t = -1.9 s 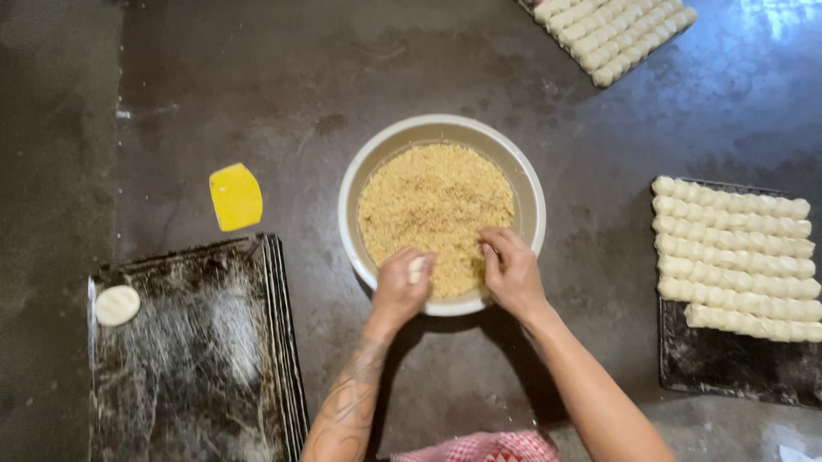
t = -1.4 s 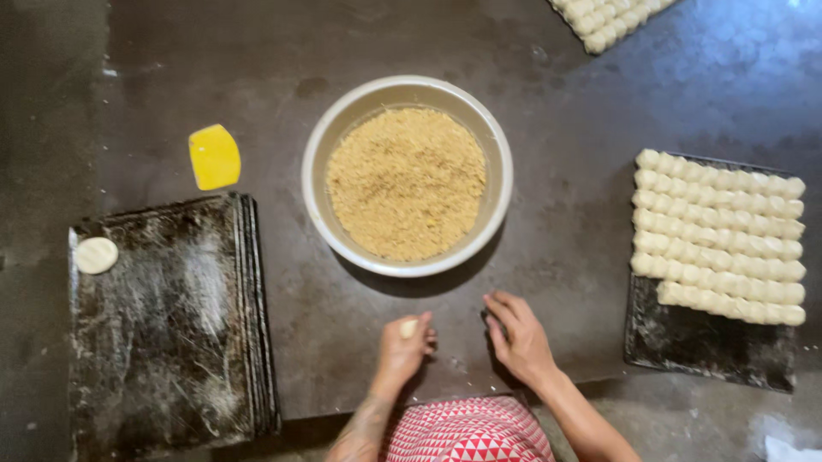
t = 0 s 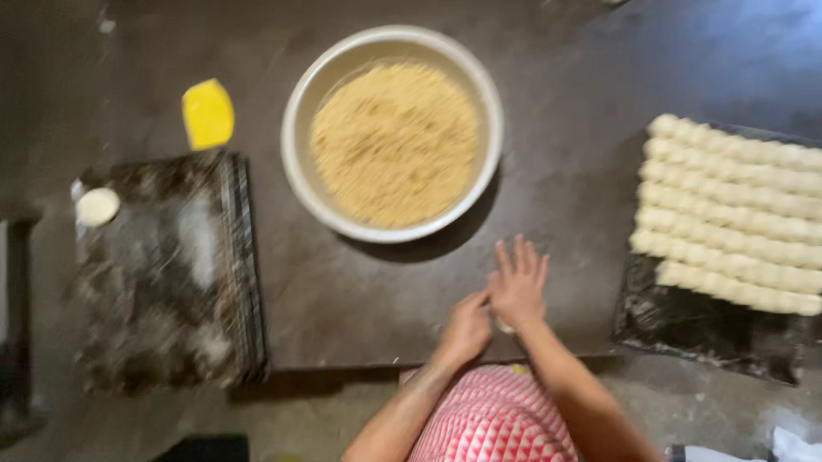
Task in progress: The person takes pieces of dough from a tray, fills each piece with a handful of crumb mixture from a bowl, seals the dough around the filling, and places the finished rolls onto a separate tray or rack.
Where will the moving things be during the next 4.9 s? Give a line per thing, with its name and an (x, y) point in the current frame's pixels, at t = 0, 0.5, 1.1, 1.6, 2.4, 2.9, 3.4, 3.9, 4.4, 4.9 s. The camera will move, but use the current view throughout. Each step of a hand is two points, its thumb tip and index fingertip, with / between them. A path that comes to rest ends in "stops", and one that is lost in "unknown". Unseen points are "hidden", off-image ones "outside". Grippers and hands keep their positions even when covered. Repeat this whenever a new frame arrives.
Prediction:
pale dough piece: (505, 321) (431, 328) (112, 202) (114, 190) (115, 203) stops
pale dough piece: (668, 272) (668, 272) (668, 272) (668, 272) (552, 282) (518, 287) (384, 282) (339, 321) (364, 240) (390, 174)
left hand: (489, 315)/(491, 299) (420, 328)/(425, 310) (144, 196)/(99, 191) (108, 201)/(110, 193) (550, 302)/(557, 274) (521, 285)/(520, 278) (393, 292)/(391, 289) (331, 318)/(317, 311) (334, 242)/(323, 223) (360, 176)/(356, 151)
right hand: (492, 276)/(506, 242) (507, 286)/(515, 267) (466, 284)/(475, 265) (511, 303)/(521, 285) (599, 283)/(594, 252) (548, 293)/(542, 269) (398, 313)/(369, 289) (402, 192)/(406, 184) (379, 137)/(379, 144) (335, 168)/(333, 161)

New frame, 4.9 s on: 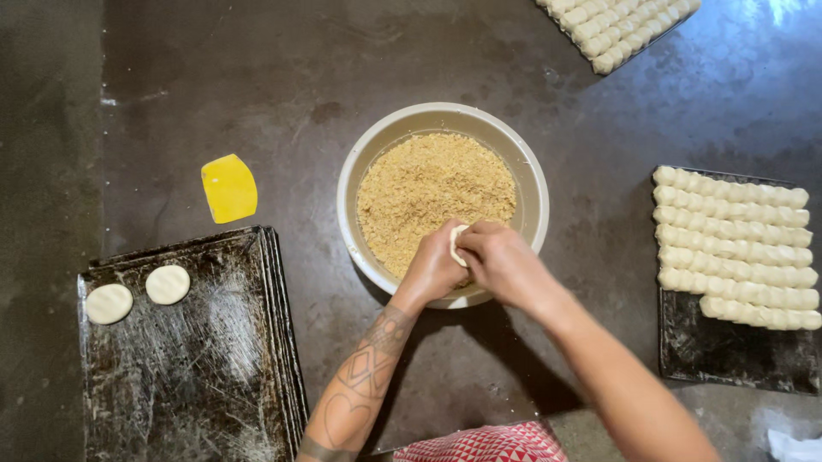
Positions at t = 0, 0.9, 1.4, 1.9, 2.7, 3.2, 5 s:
pale dough piece: (460, 244) (372, 316) (511, 385) (580, 363) (589, 356) (596, 367) (228, 260)
left hand: (476, 258)/(469, 234) (371, 302)/(381, 286) (537, 400)/(527, 366) (592, 348)/(584, 343) (574, 370)/(580, 360) (598, 372)/(594, 361) (306, 337)/(299, 323)
right hand: (466, 255)/(463, 248) (507, 305)/(505, 281) (531, 389)/(527, 380) (609, 384)/(601, 355) (608, 324)/(604, 307) (603, 324)/(599, 302) (661, 344)/(662, 343)

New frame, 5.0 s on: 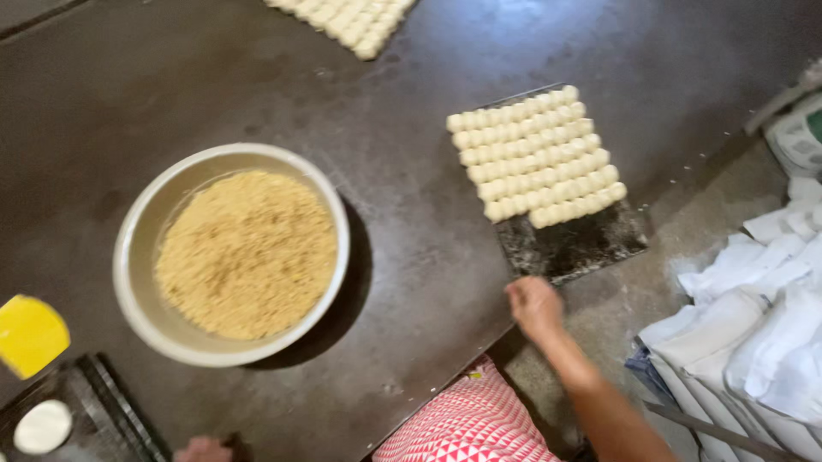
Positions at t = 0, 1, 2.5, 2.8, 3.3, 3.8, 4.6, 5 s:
pale dough piece: hidden (514, 300) outside (260, 409) (286, 287) (274, 283) (256, 406) (448, 349)
left hand: (187, 448)/(180, 436) (511, 306)/(507, 297) outside (252, 410)/(238, 404) (287, 293)/(270, 280) (272, 298)/(258, 283) (257, 384)/(265, 399) (455, 341)/(426, 313)
right hand: (511, 289)/(512, 288) (527, 305)/(515, 282) (261, 251)/(258, 248) (268, 249)/(277, 257) (244, 312)/(238, 301) (257, 336)/(234, 324) (340, 348)/(325, 316) (451, 354)/(438, 333)

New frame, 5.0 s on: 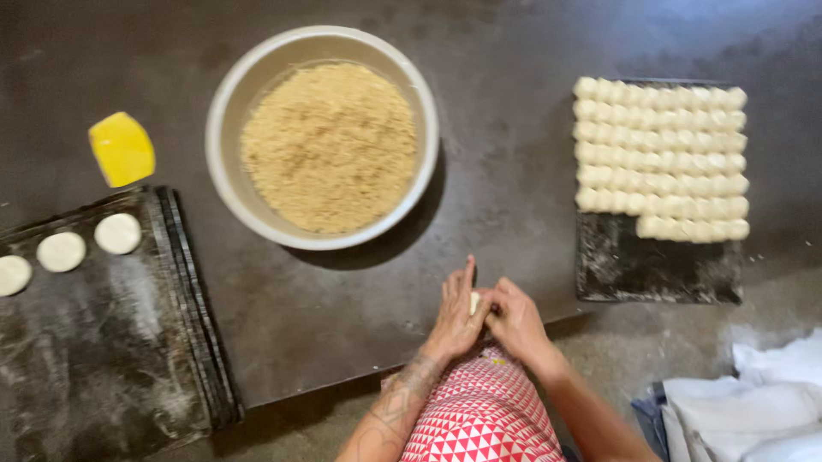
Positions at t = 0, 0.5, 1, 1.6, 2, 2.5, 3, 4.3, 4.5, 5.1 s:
pale dough piece: (475, 303) (513, 290) (532, 323) (429, 353) (94, 344) outside (14, 322) (15, 312) stops
pale dough piece: (647, 226) (647, 226) (647, 226) (647, 226) (647, 226) (647, 226) (647, 226) (496, 285) (449, 275) (315, 357)
left hand: (489, 300)/(469, 262) (504, 291)/(504, 290) (486, 327)/(485, 308) (427, 353)/(427, 334) (83, 347)/(75, 342) (51, 299)/outside (42, 305)/(17, 310) (499, 286)/(498, 281) (452, 281)/(438, 280) (318, 355)/(294, 348)
right hand: (482, 310)/(477, 286) (519, 294)/(512, 285) (497, 278)/(500, 241) (528, 304)/(521, 294) (422, 305)/(421, 294) (420, 304)/(416, 293) (439, 324)/(437, 309) (528, 292)/(514, 273) (480, 304)/(465, 265) (303, 141)/(280, 119)

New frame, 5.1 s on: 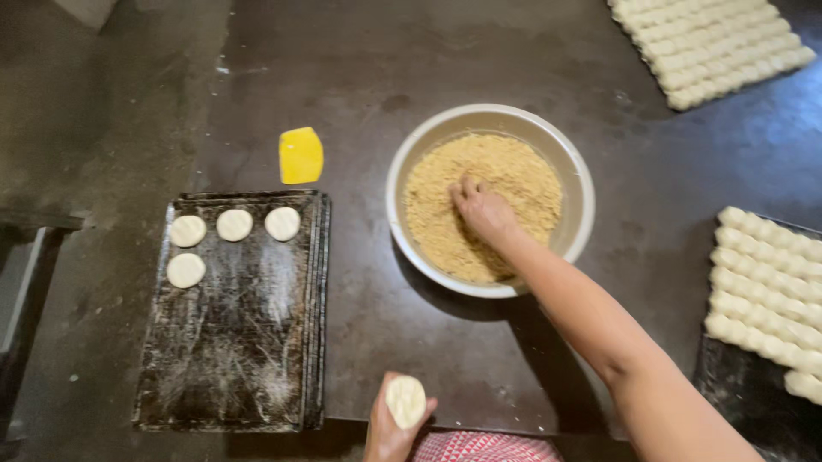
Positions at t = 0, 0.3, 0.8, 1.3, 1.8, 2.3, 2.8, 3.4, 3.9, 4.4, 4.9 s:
pale dough piece: (406, 400) (387, 392) (465, 260) (501, 251) (423, 233) (376, 281) (378, 312) (377, 336) (423, 357) (608, 382) (620, 379)
left hand: (433, 402)/(411, 387) (416, 394)/(395, 383) (486, 276)/(470, 250) (514, 269)/(511, 250) (438, 232)/(445, 229) (402, 283)/(394, 275) (384, 306)/(391, 317) (389, 328)/(392, 343) (435, 344)/(437, 366) (609, 391)/(595, 346) (598, 375)/(604, 373)
right hand: (471, 205)/(459, 183) (473, 193)/(468, 196) (518, 237)/(512, 236) (500, 258)/(502, 250) (505, 292)/(517, 261) (484, 285)/(478, 272) (492, 282)/(502, 249) (524, 365)/(524, 339) (501, 303)/(510, 273) (601, 390)/(602, 369) (615, 380)/(612, 376)

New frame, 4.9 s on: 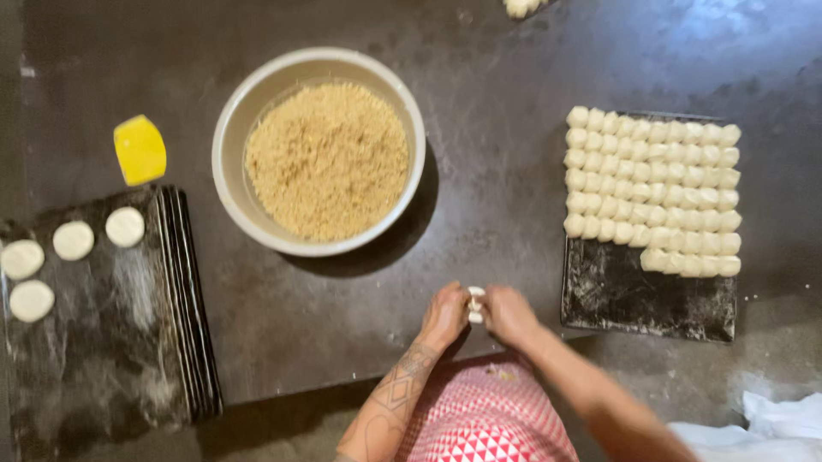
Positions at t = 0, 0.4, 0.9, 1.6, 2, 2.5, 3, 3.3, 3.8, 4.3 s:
pale dough piece: (475, 304) (475, 328) (453, 340) (60, 281) (70, 290) (84, 279) stops
pale dough piece: (652, 259) (652, 259) (652, 259) (652, 259) (652, 259) (607, 262) (560, 265) (499, 294) (402, 292) (318, 374)
left hand: (464, 305)/(469, 301) (426, 337)/(427, 321) (457, 347)/(451, 339) (104, 276)/(53, 269) (112, 280)/(68, 277) (312, 314)/(320, 306) (512, 297)/(516, 286) (505, 292)/(502, 288) (414, 289)/(413, 290) (325, 366)/(301, 361)
right hand: (480, 306)/(479, 302) (439, 289)/(442, 254) (505, 295)/(502, 281) (366, 306)/(368, 291) (370, 328)/(373, 314) (604, 293)/(620, 279) (580, 277)/(578, 267) (521, 302)/(527, 267) (426, 313)/(397, 286) (338, 203)/(335, 192)

